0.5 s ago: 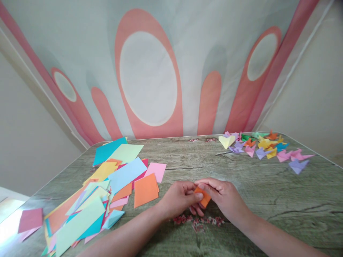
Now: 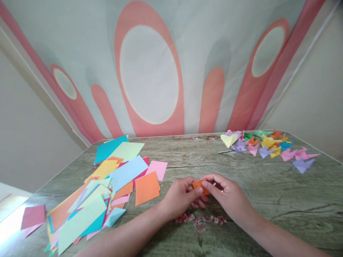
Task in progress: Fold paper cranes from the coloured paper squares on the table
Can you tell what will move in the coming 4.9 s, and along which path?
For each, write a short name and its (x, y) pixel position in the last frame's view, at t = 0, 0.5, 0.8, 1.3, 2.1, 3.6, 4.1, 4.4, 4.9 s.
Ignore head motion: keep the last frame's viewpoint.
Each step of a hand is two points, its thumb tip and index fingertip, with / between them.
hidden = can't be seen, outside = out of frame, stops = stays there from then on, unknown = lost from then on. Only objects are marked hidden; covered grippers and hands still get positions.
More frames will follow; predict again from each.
small folded orange paper: (202, 187) (201, 189) (203, 193) (204, 191) (199, 183) (205, 200) (210, 202) stops
left hand: (207, 189)/(203, 193) (200, 182)/(202, 190) (201, 186)/(200, 199) (202, 184)/(199, 195) (197, 180)/(192, 189) (202, 195)/(195, 204) (206, 206)/(210, 197) (209, 217)/(211, 207) (206, 213)/(208, 214)
right hand: (204, 182)/(201, 183) (204, 183)/(201, 179) (205, 183)/(205, 189) (205, 182)/(203, 185) (204, 183)/(206, 191) (209, 197)/(215, 209) (210, 195)/(213, 198) (220, 191)/(215, 191) (226, 218)/(216, 217)

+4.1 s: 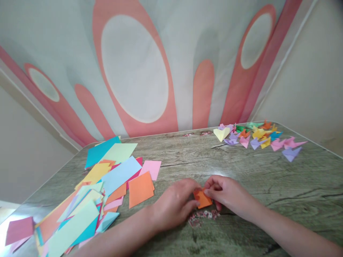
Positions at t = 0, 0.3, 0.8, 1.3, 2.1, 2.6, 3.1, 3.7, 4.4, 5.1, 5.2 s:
left hand: (198, 203)/(203, 193) (202, 213)/(204, 203) (200, 209)/(201, 211) (201, 205)/(202, 207) (199, 201)/(199, 203) (199, 200)/(198, 202) (199, 200)/(197, 201) (199, 201)/(197, 201) (199, 200)/(198, 199) (202, 218)/(213, 213) (200, 216)/(213, 209)
right hand: (204, 191)/(206, 194) (212, 186)/(208, 187) (218, 212)/(210, 212) (213, 205)/(210, 210) (213, 203)/(213, 210) (213, 203)/(214, 210) (214, 203)/(215, 209) (215, 207)/(208, 212) (220, 209)/(218, 217) (229, 196)/(213, 194) (229, 196)/(215, 197)

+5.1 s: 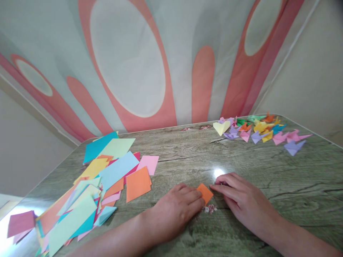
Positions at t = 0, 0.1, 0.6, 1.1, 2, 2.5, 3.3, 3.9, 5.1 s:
small folded orange paper: (205, 193) (204, 193) (205, 193) (204, 192) (201, 186) stops
left hand: (197, 213)/(209, 209) (196, 211)/(209, 204) (191, 211)/(207, 203) (192, 211)/(206, 201) (190, 207)/(205, 197) (187, 211)/(204, 200) (194, 209)/(210, 198) (189, 210)/(206, 203) (190, 207)/(208, 196)
right hand: (226, 191)/(210, 189) (226, 191)/(212, 193) (227, 193)/(213, 199) (223, 195)/(209, 198) (209, 189)/(206, 192) (205, 183)/(207, 187) (203, 182)/(207, 186) (203, 181)/(207, 186) (208, 181)/(210, 186)

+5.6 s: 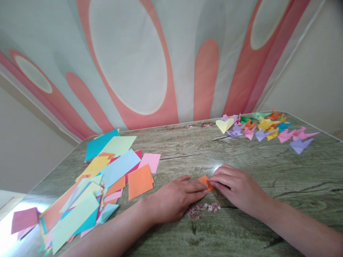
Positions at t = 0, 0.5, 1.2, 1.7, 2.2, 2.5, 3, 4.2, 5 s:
small folded orange paper: (206, 183) (206, 183) (206, 184) (208, 186) (206, 185) (207, 186) (207, 187) (198, 185) (205, 187)
left hand: (193, 205)/(213, 194) (194, 208)/(215, 196) (196, 208)/(216, 196) (196, 205)/(214, 197) (197, 205)/(213, 199) (198, 204)/(212, 200) (198, 206)/(211, 201) (203, 190)/(200, 175) (199, 190)/(205, 188)
right hand: (213, 183)/(210, 186) (211, 181)/(213, 186) (211, 181)/(213, 186) (217, 179)/(213, 184) (220, 194)/(212, 192) (220, 202)/(213, 204) (220, 196)/(211, 204) (205, 194)/(208, 199) (213, 186)/(211, 194)

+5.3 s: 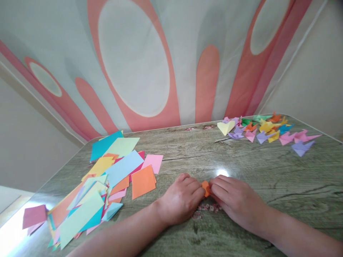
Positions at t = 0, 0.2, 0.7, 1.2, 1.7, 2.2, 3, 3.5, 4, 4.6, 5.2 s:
left hand: (202, 197)/(202, 199) (202, 199)/(201, 202) (206, 198)/(204, 198) (205, 194)/(205, 196) (204, 192)/(203, 195) (203, 191)/(203, 194) (202, 191)/(204, 189) (203, 198)/(206, 199) unknown

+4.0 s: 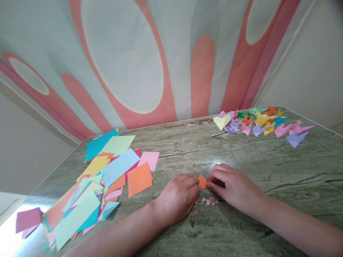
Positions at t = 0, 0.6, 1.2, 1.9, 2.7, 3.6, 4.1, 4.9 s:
right hand: (209, 183)/(212, 187) (215, 186)/(209, 191) (211, 185)/(211, 190) (210, 185)/(212, 189) (210, 184)/(213, 190) (211, 182)/(213, 188) (223, 200)/(205, 194) (221, 198)/(209, 194)

